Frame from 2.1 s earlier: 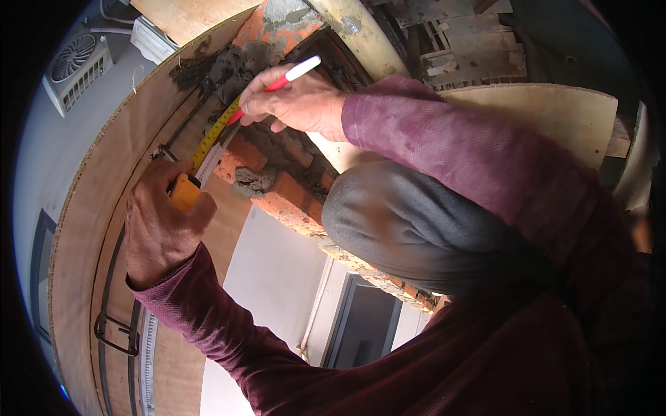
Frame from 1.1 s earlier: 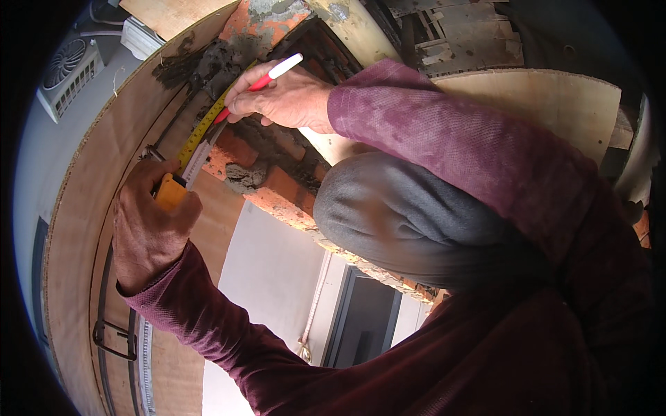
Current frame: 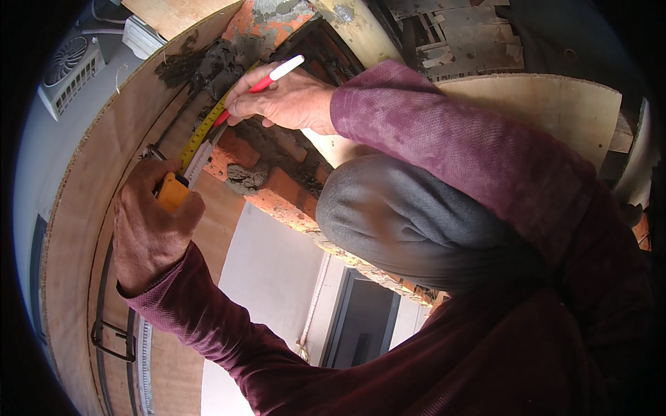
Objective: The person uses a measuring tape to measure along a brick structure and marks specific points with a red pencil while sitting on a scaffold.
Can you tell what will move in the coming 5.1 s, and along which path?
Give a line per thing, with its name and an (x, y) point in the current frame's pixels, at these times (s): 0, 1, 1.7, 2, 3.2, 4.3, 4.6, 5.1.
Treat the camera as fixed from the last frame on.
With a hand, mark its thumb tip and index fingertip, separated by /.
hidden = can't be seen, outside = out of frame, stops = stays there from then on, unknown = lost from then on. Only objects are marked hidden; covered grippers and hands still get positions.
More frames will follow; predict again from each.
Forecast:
red marker pen with white cap: (259, 86) (258, 89) (259, 89) (287, 33) (271, 54) (271, 59) (270, 59) (317, 6)
left hand: (181, 197)/(169, 167) (183, 188)/(177, 160) (184, 186)/(177, 158) (184, 188)/(176, 160) (185, 186)/(178, 158) (182, 185)/(177, 156) (184, 186)/(177, 156) (173, 207)/(160, 169)
right hand: (228, 111)/(228, 110) (227, 115)/(228, 111) (231, 114)/(231, 112) (256, 42)/(257, 48) (242, 59)/(250, 74) (244, 70)/(250, 75) (241, 67)/(250, 80) (283, 17)/(281, 27)

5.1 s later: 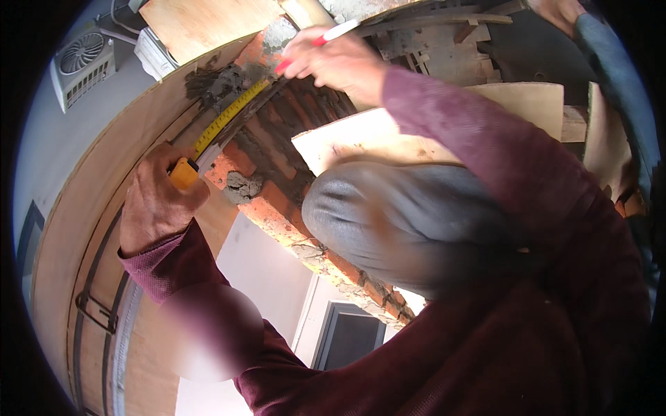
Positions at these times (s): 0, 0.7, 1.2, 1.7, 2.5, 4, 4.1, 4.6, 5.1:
yellow tape measure: (183, 175) (153, 410) (106, 387) (78, 315) (115, 325) (134, 293) (136, 293) (141, 293) (141, 295)
red marker pen with white cap: (315, 44) (301, 124) (263, 104) (368, 20) (376, 31) (379, 35) (380, 36) (228, 117) (186, 156)
left hand: (184, 188)/(179, 154) outside/(137, 384) (108, 386)/(91, 381) (81, 304)/(70, 301) (125, 313)/(115, 295) (136, 283)/(132, 273) (138, 286)/(130, 268) (142, 294)/(132, 265) (142, 297)/(134, 269)
right hand: (290, 51)/(287, 59) (275, 161)/(268, 139) (254, 124)/(242, 112) (344, 27)/(337, 22) (354, 38)/(346, 33) (358, 44)/(351, 44) (360, 44)/(354, 46) (196, 143)/(204, 149) (167, 185)/(175, 191)

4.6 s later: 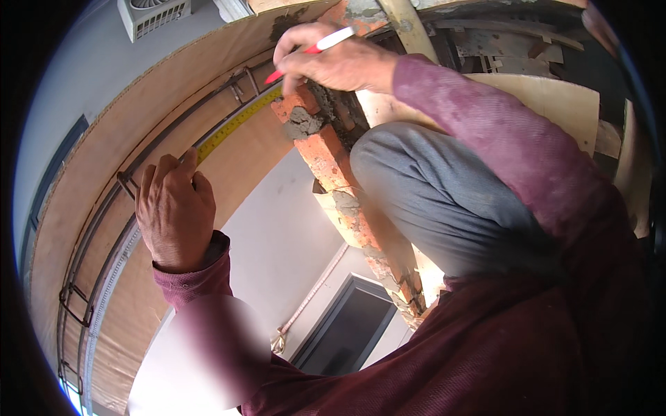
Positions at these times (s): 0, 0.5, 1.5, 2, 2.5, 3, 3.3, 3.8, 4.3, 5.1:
red marker pen with white cap: (309, 52) (265, 76) (268, 81) (266, 81) (293, 50) (332, 29) (342, 38) (299, 66) stops
right hand: (279, 64)/(282, 73) (242, 95)/(247, 102) (244, 100)/(246, 105) (244, 101)/(247, 105) (264, 67)/(266, 72) (307, 39)/(305, 43) (315, 46)/(313, 51) (276, 82)/(277, 83) (280, 80)/(280, 82) (282, 81)/(282, 83)

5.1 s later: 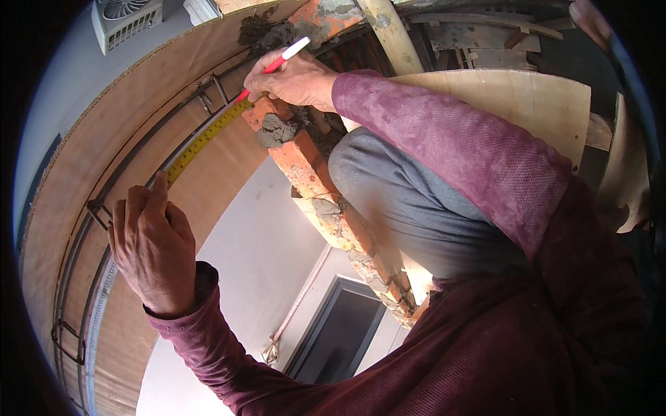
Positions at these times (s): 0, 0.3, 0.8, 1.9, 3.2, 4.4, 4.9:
yellow tape measure: (161, 202) (162, 202) (161, 202) (105, 338) (109, 320) stops
red marker pen with white cap: (272, 68) (271, 65) (271, 67) (411, 17) (189, 111) (140, 166) (140, 171)
left hand: (159, 203)/(157, 175) (159, 203)/(158, 175) (159, 202)/(158, 175) (106, 332)/(95, 308) (106, 315)/(97, 286) stops
right hand: (251, 88)/(251, 89) (249, 84)/(250, 87) (247, 84)/(249, 88) (389, 23)/(379, 25) (156, 162)/(161, 150) (126, 207)/(131, 207) (125, 210)/(133, 208)

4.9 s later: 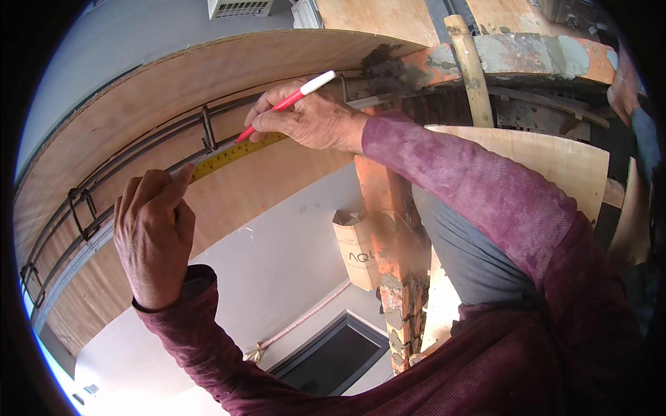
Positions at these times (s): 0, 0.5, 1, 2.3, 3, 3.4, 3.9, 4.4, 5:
yellow tape measure: (175, 204) (175, 204) (173, 205) (172, 208) (170, 209) (170, 210) (171, 214) (322, 211) (321, 196)
red marker pen with white cap: (285, 104) (285, 104) (332, 83) (330, 89) (330, 90) (331, 90) (370, 50) (528, 84) (494, 106)
left hand: (173, 202)/(184, 168) (174, 200)/(185, 170) (172, 202)/(184, 169) (171, 201)/(182, 170) (172, 207)/(183, 174) (171, 207)/(183, 172) (169, 215)/(184, 185) (328, 209)/(332, 192) (329, 191)/(331, 177)
right hand: (255, 124)/(255, 129) (256, 125)/(256, 131) (302, 103)/(302, 106) (300, 109)/(303, 111) (301, 108)/(303, 110) (300, 108)/(303, 109) (333, 59)/(330, 65) (521, 69)/(518, 67) (498, 103)/(500, 104)

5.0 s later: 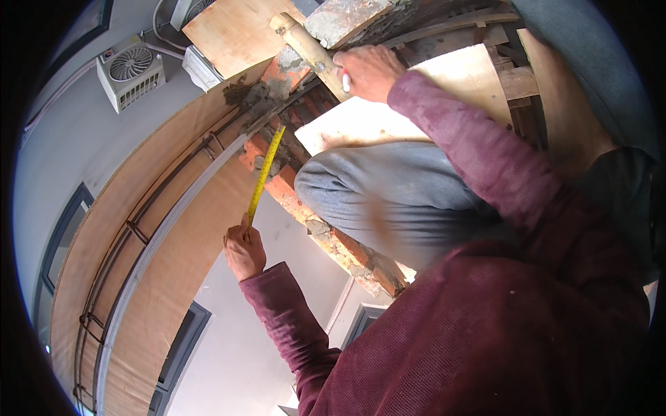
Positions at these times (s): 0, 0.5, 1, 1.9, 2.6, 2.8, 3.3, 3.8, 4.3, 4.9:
yellow tape measure: (245, 236) (241, 251) (235, 282) (230, 350) (239, 360) (273, 319) (416, 285) (299, 258) (144, 384) (114, 388)
red marker pen with white cap: (344, 77) (346, 89) (349, 86) (354, 79) (319, 63) (303, 248) (472, 270) (336, 305) (160, 305) (121, 229)
left hand: (247, 230)/(245, 217) (243, 245)/(241, 232) (238, 274)/(232, 259) (228, 339)/(214, 326) (244, 354)/(234, 342) (280, 316)/(274, 300) (412, 299)/(441, 258) (299, 259)/(282, 234) (137, 370)/(132, 369) (102, 366)/(100, 369)
right hand: (345, 72)/(352, 70) (351, 85)/(349, 78) (349, 80)/(352, 75) (348, 73)/(356, 70) (272, 84)/(281, 78) (297, 269)/(287, 240) (476, 280)/(471, 266) (334, 305)/(326, 301) (171, 323)/(168, 304) (123, 258)/(124, 234)

